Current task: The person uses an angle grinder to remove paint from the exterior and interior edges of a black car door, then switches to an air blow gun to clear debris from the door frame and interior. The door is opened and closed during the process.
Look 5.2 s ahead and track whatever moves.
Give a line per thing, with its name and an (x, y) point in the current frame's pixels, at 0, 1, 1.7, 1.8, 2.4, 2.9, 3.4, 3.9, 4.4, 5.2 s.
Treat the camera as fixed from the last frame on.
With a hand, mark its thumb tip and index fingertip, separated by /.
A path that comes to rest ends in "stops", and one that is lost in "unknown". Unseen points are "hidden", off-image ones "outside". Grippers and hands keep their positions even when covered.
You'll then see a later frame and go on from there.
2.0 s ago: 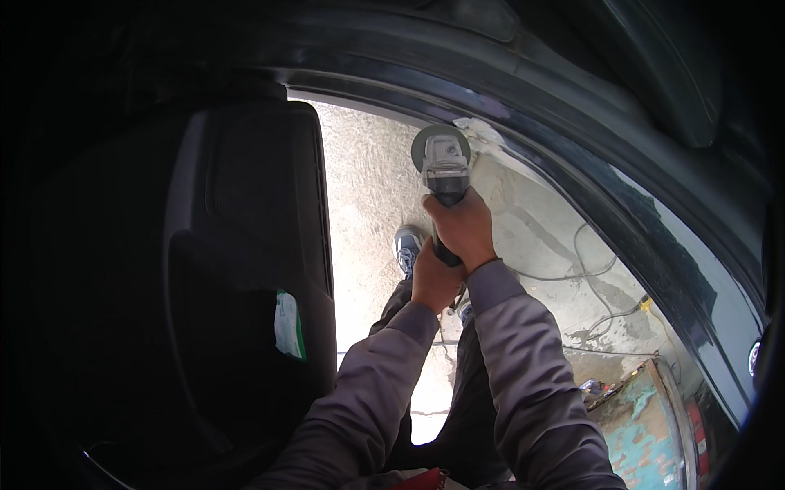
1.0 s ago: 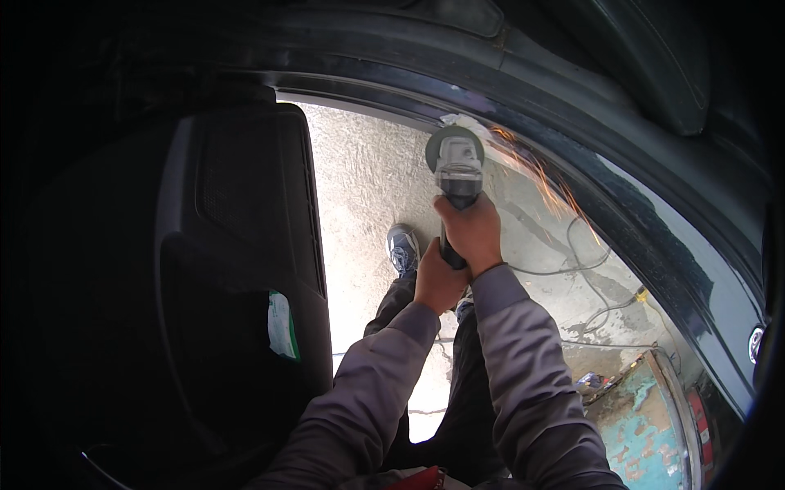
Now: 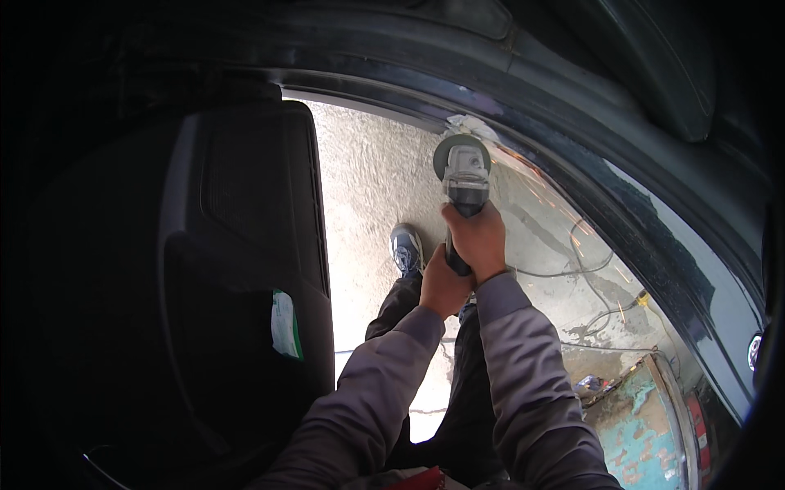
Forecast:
grey angle grinder with cord: (466, 190) (457, 193) (480, 189) (483, 188) (496, 192) (498, 195) (495, 197) (493, 197) (499, 198) (492, 191)
left hand: (479, 270)/(460, 254) (454, 259)/(427, 236) (462, 247)/(443, 219) (465, 246)/(446, 218) (478, 247)/(459, 220) stops
right hand: (445, 205)/(466, 208) (437, 200)/(445, 195) (465, 193)/(466, 191) (467, 194)/(468, 192) (485, 196)/(483, 195) (487, 201)/(484, 200) (485, 204)/(484, 204) (481, 202)/(480, 201) (486, 204)/(485, 202) (471, 212)/(502, 213)

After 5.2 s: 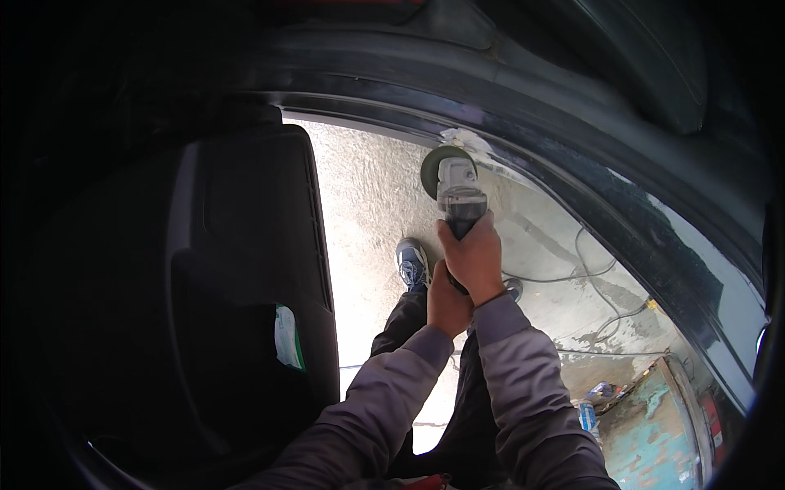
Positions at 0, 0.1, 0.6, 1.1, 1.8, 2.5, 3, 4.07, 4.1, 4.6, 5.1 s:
grey angle grinder with cord: (462, 202) (459, 198) (441, 185) (433, 179) (427, 178) (425, 177) (416, 173) (426, 176) (427, 177) (437, 181) (449, 182)
left hand: (491, 284)/(463, 260) (488, 281)/(461, 257) (478, 267)/(453, 243) (473, 263)/(449, 245) (474, 261)/(447, 246) (475, 262)/(447, 246) (459, 252)/(442, 225) (468, 261)/(441, 243) stops
right hand: (439, 224)/(474, 222) (437, 219)/(470, 218) (419, 207)/(454, 204) (412, 200)/(446, 198) (409, 201)/(443, 195) (407, 201)/(442, 193) (400, 201)/(438, 187) (405, 196)/(439, 193) (405, 196)/(439, 193) (416, 200)/(447, 197) (430, 200)/(452, 194)

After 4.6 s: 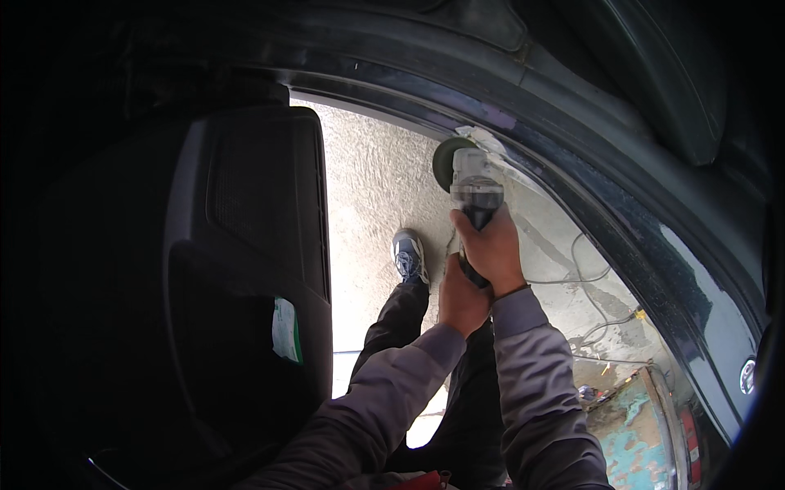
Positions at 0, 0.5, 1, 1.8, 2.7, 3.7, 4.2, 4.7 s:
grey angle grinder with cord: (476, 194) (487, 195) (490, 184) (484, 176) (475, 175) (475, 180) (476, 184) (486, 180)
left hand: (497, 280)/(469, 258) (500, 277)/(472, 256) (514, 273)/(490, 245) (517, 275)/(490, 248) (514, 272)/(488, 228) (517, 277)/(492, 237) (514, 281)/(489, 241) (520, 276)/(496, 235)
right hand: (456, 212)/(484, 211) (469, 213)/(487, 207) (467, 203)/(499, 207) (461, 198)/(496, 200) (452, 199)/(489, 198) (456, 203)/(492, 202) (457, 206)/(493, 206) (462, 204)/(499, 205)

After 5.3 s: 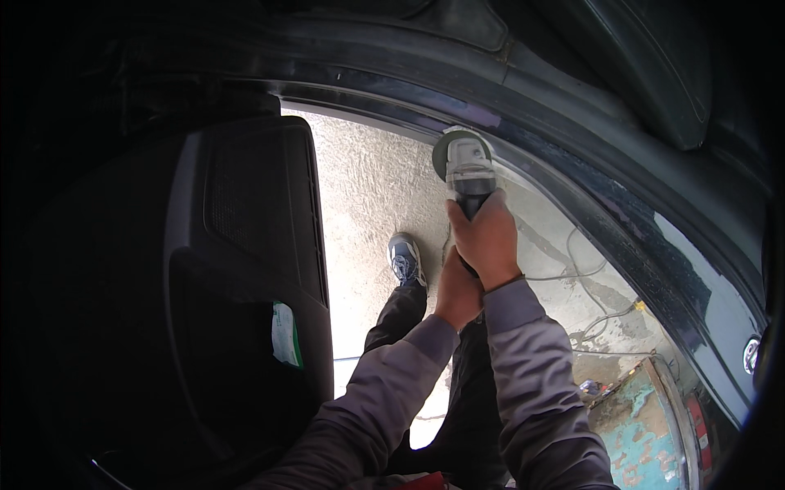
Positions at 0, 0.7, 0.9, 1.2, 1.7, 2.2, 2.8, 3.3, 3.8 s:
grey angle grinder with cord: (471, 181) (467, 179) (472, 181) (472, 180) (479, 181) (491, 194) (502, 226) (533, 305) (594, 411)
left hand: (501, 271)/(481, 242) (504, 268)/(484, 228) (503, 269)/(484, 233) (507, 268)/(490, 232) (512, 271)/(494, 234) (517, 279)/(495, 240) (517, 300)/(496, 273) (533, 363)/(511, 349) (562, 464)/(555, 461)
right hand: (450, 203)/(484, 204) (446, 200)/(481, 200) (451, 202)/(486, 203) (454, 202)/(487, 201) (460, 204)/(492, 202) (470, 213)/(501, 214) (484, 243)/(509, 243) (519, 321)/(524, 313) (581, 431)/(577, 427)

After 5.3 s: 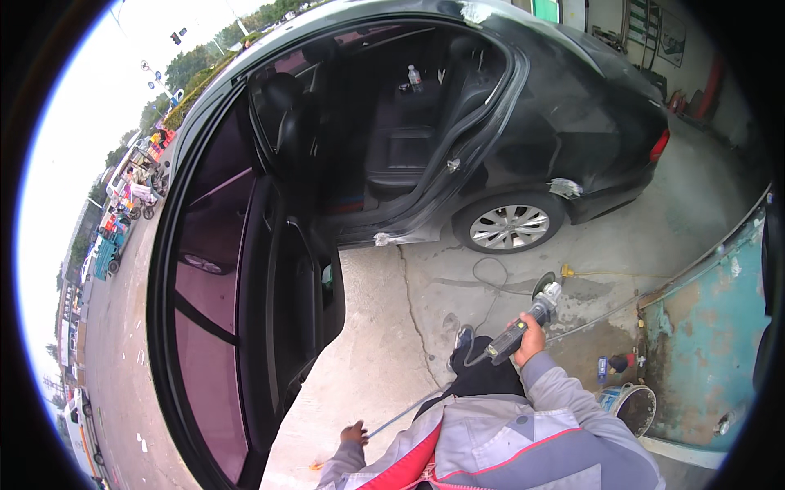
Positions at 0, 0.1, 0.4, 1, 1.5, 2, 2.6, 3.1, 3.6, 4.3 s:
grey angle grinder with cord: (532, 318) (540, 323) (581, 361) (608, 377) (606, 360) (653, 293) (622, 243) (588, 267) (591, 299) (591, 299)
orange air blow gun: (316, 465) (316, 465) (316, 465) (316, 465) (316, 465) (316, 465) (316, 465) (316, 465) (316, 465) (434, 353)
blue air hose: (405, 413) (405, 413) (405, 413) (405, 413) (405, 413) (405, 413) (405, 413) (405, 413) (405, 413) (475, 345)
left hand: (356, 417)/(358, 424) (369, 416)/(371, 424) (498, 420)/(492, 412) (614, 377)/(608, 388) (615, 377)/(602, 382) (639, 301)/(637, 299) (609, 238)/(608, 233) (566, 298)/(563, 299) (536, 322)/(535, 323) (480, 340)/(488, 340)
right hand: (517, 305)/(515, 309) (530, 319)/(528, 322) (571, 359)/(564, 361) (647, 379)/(642, 380) (634, 378)/(631, 384) (651, 287)/(648, 289) (619, 241)/(618, 246) (585, 266)/(585, 272) (539, 302)/(540, 302) (516, 334)/(518, 331)

